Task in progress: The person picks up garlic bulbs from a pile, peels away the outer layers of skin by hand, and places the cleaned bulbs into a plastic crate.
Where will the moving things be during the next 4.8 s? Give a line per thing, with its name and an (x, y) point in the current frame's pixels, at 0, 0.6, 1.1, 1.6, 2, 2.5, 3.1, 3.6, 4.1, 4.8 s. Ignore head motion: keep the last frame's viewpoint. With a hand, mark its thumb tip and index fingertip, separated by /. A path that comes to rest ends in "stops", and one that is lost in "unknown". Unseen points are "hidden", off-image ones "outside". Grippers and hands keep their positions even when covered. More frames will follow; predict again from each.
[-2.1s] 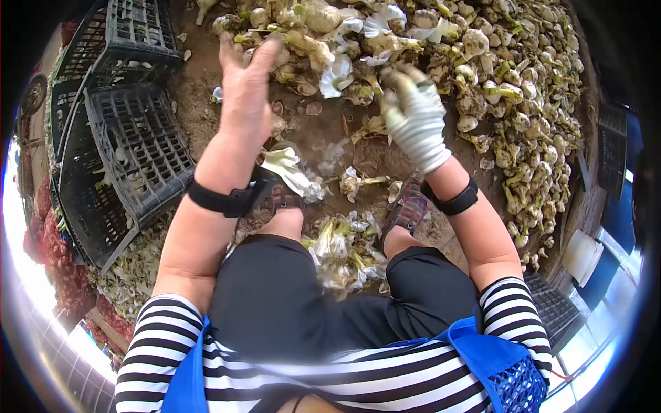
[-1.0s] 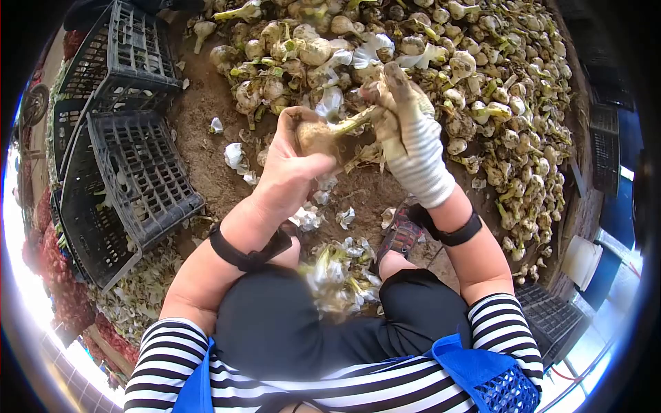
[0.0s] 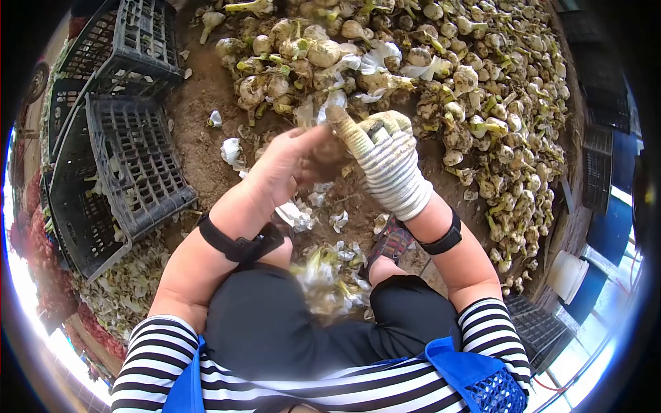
garlic bulb: (328, 148) (325, 129) (326, 149) (285, 102) (321, 113) (32, 142) hidden hidden hidden hidden
garlic bulb: (266, 155) (266, 155) (266, 155) (266, 155) (266, 155) (266, 155) (269, 156) (271, 157) (225, 136) (286, 280)
left hand: (329, 135)/(332, 132) (292, 106)/(344, 116) (327, 147)/(339, 123) (260, 102)/(276, 92) (295, 119)/(309, 111) (85, 123)/(126, 70) (287, 154)/(281, 131) (275, 169)/(271, 143) (233, 134)/(229, 127) (329, 272)/(312, 177)
right hand: (356, 149)/(337, 111) (360, 114)/(351, 104) (363, 121)/(351, 118) (387, 173)/(371, 155) (345, 111)/(346, 98) (387, 103)/(396, 82) (400, 157)/(407, 143) (331, 121)/(325, 113) (318, 246)/(307, 207) (338, 213)/(307, 164)

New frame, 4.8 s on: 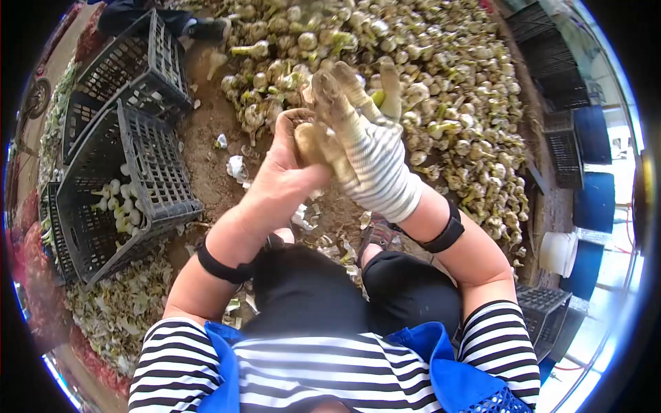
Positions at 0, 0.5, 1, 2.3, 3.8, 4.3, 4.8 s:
garlic bulb: (308, 142) (292, 412) outside hidden (210, 174) (249, 143) (98, 152)
left hand: (328, 167)/(315, 115) (331, 360)/(317, 294) (411, 375)/(433, 317) (512, 406)/(539, 358) (194, 191)/(202, 177) (231, 152)/(240, 145) (123, 179)/(152, 133)
right hand: (329, 128)/(320, 80) (475, 339)/(617, 294) (437, 381)/outside (555, 399)/(570, 363) (337, 109)/(337, 110) (267, 149)/(263, 156) (294, 121)/(292, 94)

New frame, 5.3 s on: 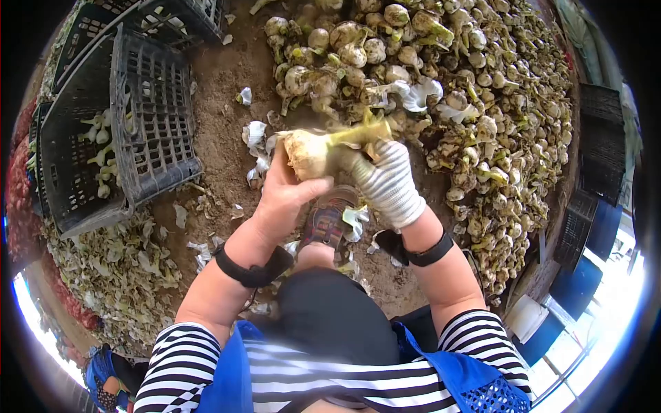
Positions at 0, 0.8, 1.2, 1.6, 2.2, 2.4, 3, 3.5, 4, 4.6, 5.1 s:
garlic bulb: (308, 153) (302, 181) (305, 162) (316, 151) (329, 152) (308, 174) (281, 172) (291, 179) (261, 164) (143, 8) hidden
left hand: (326, 181)/(309, 130) (320, 207)/(308, 157) (310, 172)/(306, 146) (338, 172)/(310, 138) (325, 156)/(325, 141) (308, 178)/(312, 144) (296, 193)/(279, 148) (300, 194)/(291, 152) (243, 141)/(274, 130) (123, 52)/(168, 16) (327, 188)/(320, 136)
right hand: (341, 149)/(349, 147) (332, 181)/(313, 146) (326, 172)/(308, 134) (345, 140)/(343, 123) (353, 154)/(353, 140) (343, 167)/(335, 160) (307, 188)/(319, 179) (321, 178)/(321, 169) (391, 169)/(365, 151) (398, 132)/(404, 124) (370, 163)/(370, 152)

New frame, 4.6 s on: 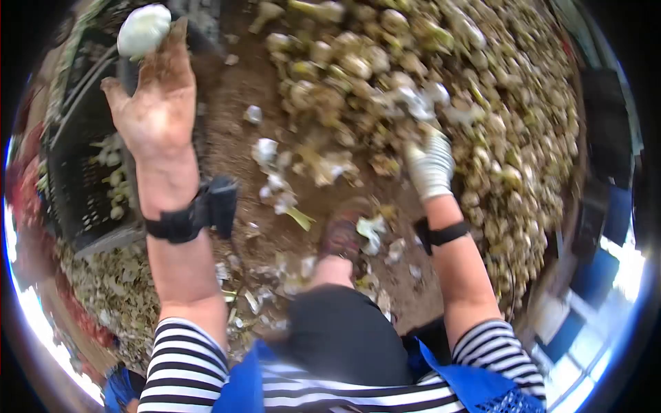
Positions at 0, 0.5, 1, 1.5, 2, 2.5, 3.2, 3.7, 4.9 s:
garlic bulb: hidden (342, 173) (332, 202) (327, 202) (321, 180) (326, 180) (326, 203) (326, 203) (322, 179)
left hand: (127, 75)/(169, 38) (340, 201)/(329, 150) (337, 229)/(330, 172) (335, 226)/(329, 177) (332, 188)/(326, 168) (321, 184)/(315, 166) (339, 224)/(330, 169) (308, 195)/(333, 189) (304, 201)/(304, 192)
right hand: (407, 139)/(412, 131) (382, 173)/(381, 162) (348, 181)/(348, 153) (354, 210)/(337, 183) (357, 168)/(363, 139) (354, 174)/(354, 159) (340, 197)/(337, 173) (350, 191)/(340, 181) (347, 159)/(352, 156)

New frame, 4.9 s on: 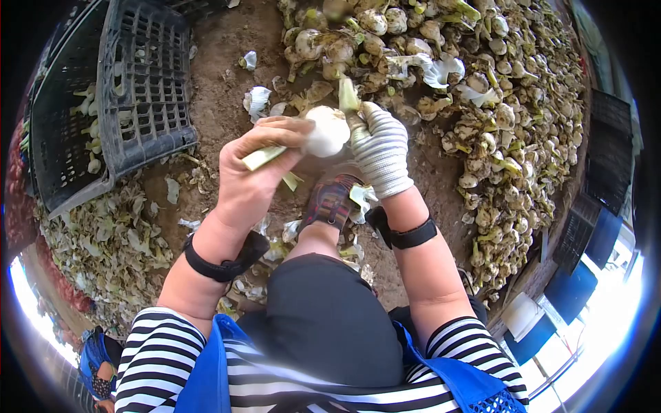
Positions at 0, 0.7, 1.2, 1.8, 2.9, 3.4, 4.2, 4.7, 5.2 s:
garlic bulb: (323, 131) (284, 137) (257, 125) (49, 118) hidden hidden hidden hidden hidden
garlic bulb: hidden hidden hidden hidden (306, 164) (315, 159) (322, 147) (314, 172) (306, 158)
left hand: (301, 152)/(304, 140) (250, 149)/(244, 133) (230, 131)/(240, 117) (130, 119)/(191, 74) (313, 185)/(311, 136) (328, 181)/(323, 137) (301, 134)/(321, 132) (297, 170)/(320, 144) (286, 135)/(307, 106)
right hand: (353, 115)/(358, 112) (384, 104)/(372, 109) (420, 103)/(396, 101) (330, 129)/(343, 111) (351, 148)/(362, 103) (340, 168)/(322, 136) (351, 142)/(345, 131) (366, 149)/(355, 139) (370, 142)/(387, 106)

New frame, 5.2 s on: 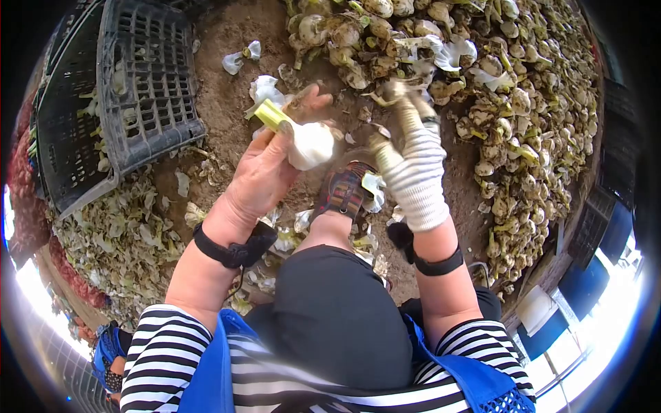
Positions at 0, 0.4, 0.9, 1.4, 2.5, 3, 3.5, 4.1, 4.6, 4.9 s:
garlic bulb: (310, 146) (330, 165) (338, 144) (326, 133) hidden hidden hidden hidden hidden hidden
garlic bulb: hidden hidden hidden hidden hidden (420, 88) (402, 95) (341, 138) (347, 144) (348, 142)
left hand: (287, 122)/(310, 91) (337, 184)/(328, 98) (307, 129)/(338, 119) (348, 152)/(342, 121) (345, 200)/(356, 177) (326, 176)/(331, 162) (364, 144)/(352, 101) (353, 164)/(343, 113) (359, 167)/(355, 120) (341, 125)/(361, 133)
right hand: (379, 127)/(395, 88) (351, 155)/(345, 149) (362, 130)/(346, 113) (362, 139)/(359, 129) (445, 137)/(442, 144) (400, 108)/(404, 89) (402, 97)/(406, 88) (379, 122)/(385, 80) (371, 149)/(351, 117) (372, 143)/(354, 112)

